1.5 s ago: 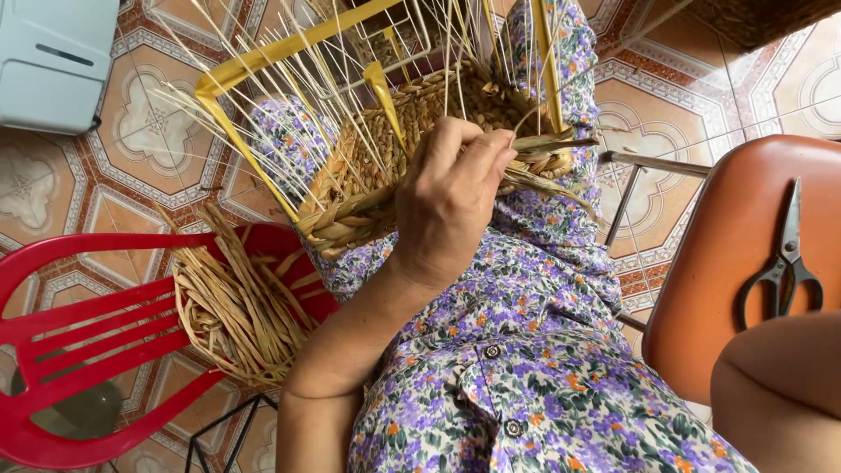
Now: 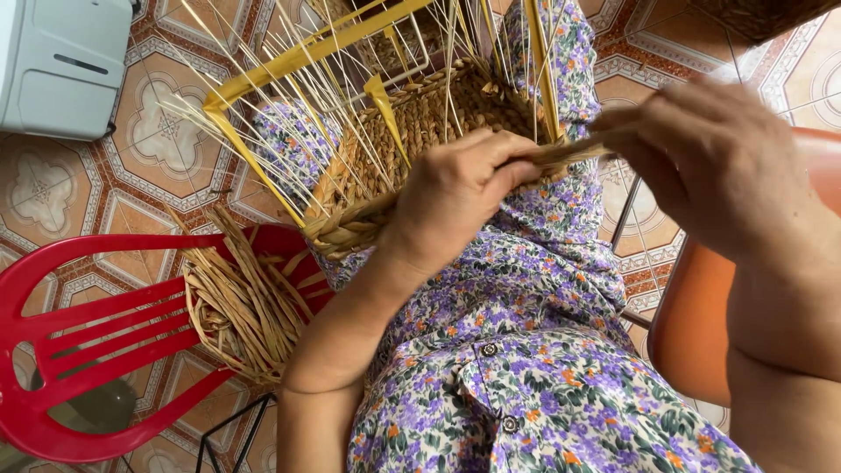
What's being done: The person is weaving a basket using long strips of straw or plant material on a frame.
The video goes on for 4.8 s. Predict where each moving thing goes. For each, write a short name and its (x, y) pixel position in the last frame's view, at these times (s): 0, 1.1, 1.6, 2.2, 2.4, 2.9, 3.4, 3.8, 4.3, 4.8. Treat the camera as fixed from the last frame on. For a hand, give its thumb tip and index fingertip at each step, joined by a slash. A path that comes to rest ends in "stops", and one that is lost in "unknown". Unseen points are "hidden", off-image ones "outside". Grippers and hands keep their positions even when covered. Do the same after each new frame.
left hand: (538, 169)/(538, 151) (539, 142)/(545, 127) (502, 156)/(501, 133) (563, 147)/(545, 142) (561, 154)/(541, 151) (544, 130)/(537, 140) (526, 131)/(532, 120) (542, 148)/(552, 124) (543, 124)/(553, 108) (572, 100)/(559, 96)
right hand: (613, 157)/(602, 124) (585, 146)/(588, 108) (615, 171)/(632, 119) (605, 127)/(619, 107) (570, 116)/(573, 87) (560, 98)/(551, 63) (615, 69)/(604, 70) (725, 62)/(714, 90) (638, 159)/(637, 106) (581, 83)/(583, 75)

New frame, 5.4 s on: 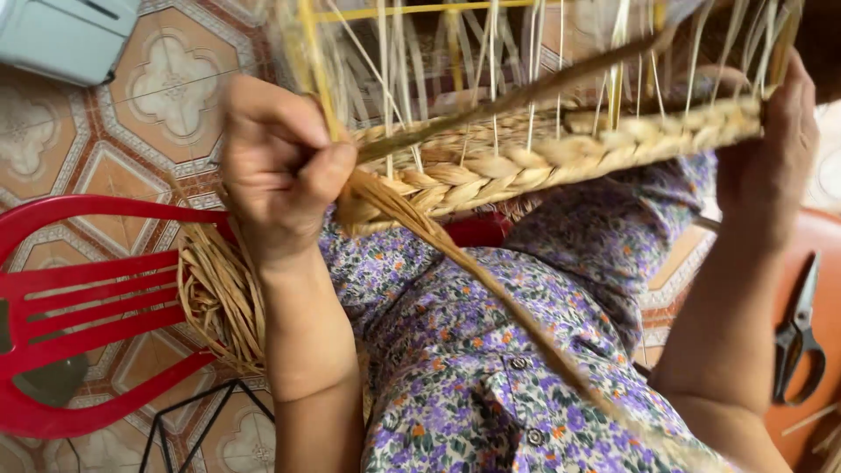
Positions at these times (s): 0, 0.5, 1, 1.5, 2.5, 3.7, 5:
woven basket on yellow wire frame: (545, 105) (510, 107) (511, 105) (499, 111) (508, 121) (474, 114) (512, 106)
left hand: (346, 128)/(315, 121) (363, 170)/(360, 159) (356, 156)/(356, 151) (372, 145)/(374, 149) (376, 206)/(392, 171) (106, 227)/(119, 222) (385, 151)/(373, 139)
right hand: (792, 82)/(768, 53) (672, 127)/(682, 105) (428, 185)/(409, 169) (363, 202)/(355, 191) (426, 168)/(434, 160) (431, 167)/(435, 155) unknown

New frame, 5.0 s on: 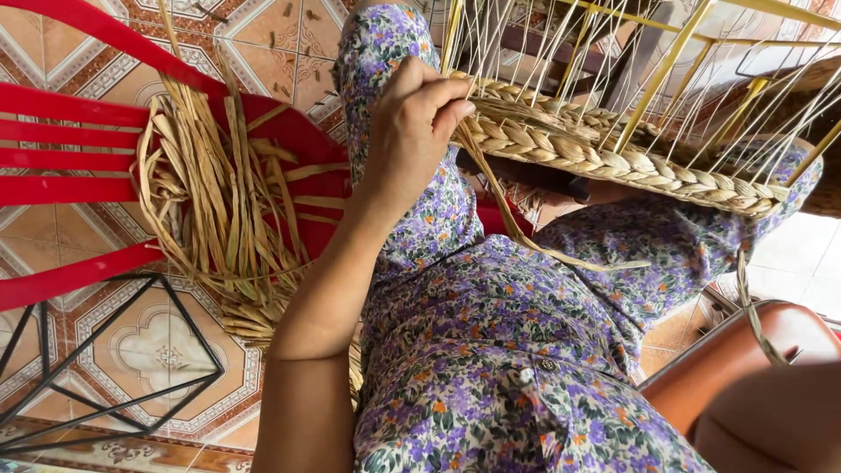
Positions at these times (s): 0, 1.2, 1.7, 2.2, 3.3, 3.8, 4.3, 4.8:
woven basket on yellow wire frame: (631, 112) (642, 118) (650, 117) (651, 112) (651, 115) (645, 114) (636, 113) (644, 114)
long dried straw strip: hidden (658, 227) (701, 257) (537, 183) (728, 210) (664, 120) (662, 174) (695, 195)
left hand: (470, 104)/(463, 85) (463, 97)/(458, 90) (480, 112)/(481, 108) (492, 105)/(495, 105) (503, 121)/(517, 115) (492, 118)/(485, 104) (516, 109)/(521, 104) (522, 134)/(522, 117)

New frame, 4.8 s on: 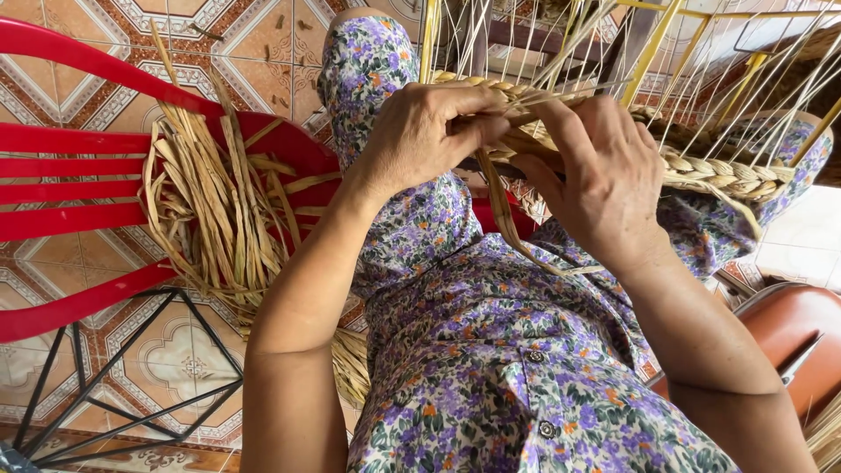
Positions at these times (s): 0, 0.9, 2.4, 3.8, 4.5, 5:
long dried straw strip: (677, 180) (570, 161) (586, 231) (690, 179) (686, 69) (707, 109)
left hand: (499, 133)/(499, 116) (495, 111)/(495, 106) (519, 126)/(519, 117) (526, 123)/(536, 120) (517, 120)/(523, 93) (533, 131)/(540, 127)
right hand: (517, 160)/(549, 111) (613, 199)/(614, 184) (576, 150)/(572, 143) (545, 147)/(564, 136) (581, 84)/(571, 88) (566, 137)/(601, 102)

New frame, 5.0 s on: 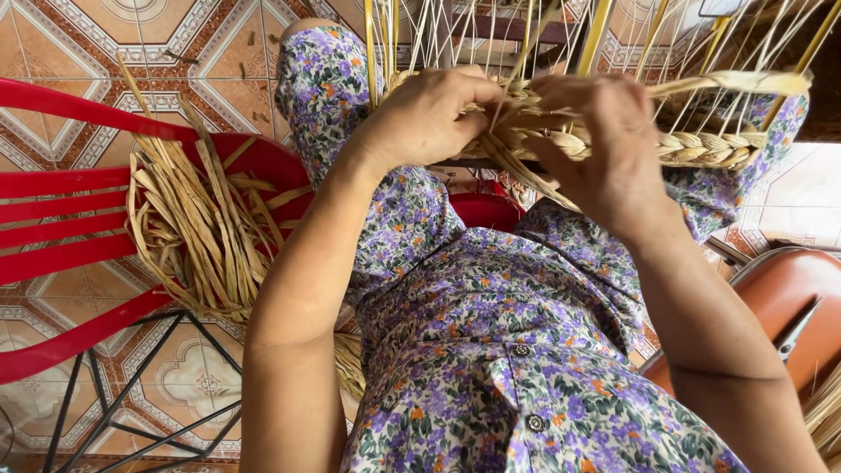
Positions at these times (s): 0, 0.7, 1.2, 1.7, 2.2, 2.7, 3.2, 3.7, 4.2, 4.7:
long dried straw strip: (664, 89) (678, 164) (699, 190) (659, 223) (569, 162) (562, 158) (663, 60) (678, 85) (606, 142) (626, 189)
left hand: (496, 128)/(503, 123) (468, 107)/(465, 95) (520, 124)/(512, 131) (491, 112)/(496, 109) (510, 115)/(514, 114) (510, 101)/(510, 98) (525, 116)/(516, 120) (524, 113)/(532, 119) (514, 94)/(515, 96) (559, 124)/(552, 114)
right hand: (522, 135)/(547, 98) (527, 167)/(544, 154) (556, 118)/(560, 110) (553, 100)/(546, 108) (585, 139)/(607, 132) (555, 169)/(568, 170) (572, 125)/(572, 129) (608, 109)/(591, 114) (604, 151)/(619, 143) (656, 149)/(666, 134)

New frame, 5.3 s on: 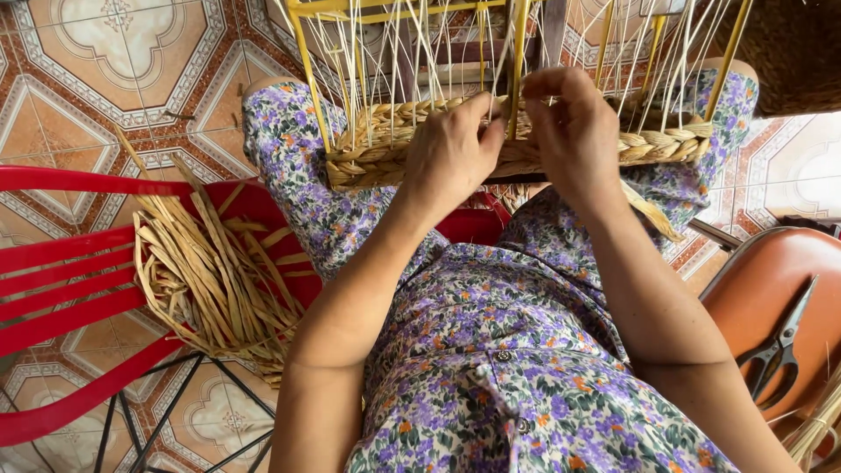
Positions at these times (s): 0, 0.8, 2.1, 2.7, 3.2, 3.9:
long dried straw strip: (641, 205) (605, 169) (690, 115) (603, 115) (599, 126) (574, 146)
left hand: (499, 121)/(492, 121) (512, 166)/(507, 120) (522, 140)/(529, 127) (533, 131)/(546, 122) (537, 108)/(543, 107) (548, 129)/(546, 126)
right hand: (524, 102)/(525, 90) (606, 140)/(605, 140) (556, 87)/(557, 98) (595, 133)/(610, 99) (619, 147)/(610, 127) (570, 110)/(567, 104)

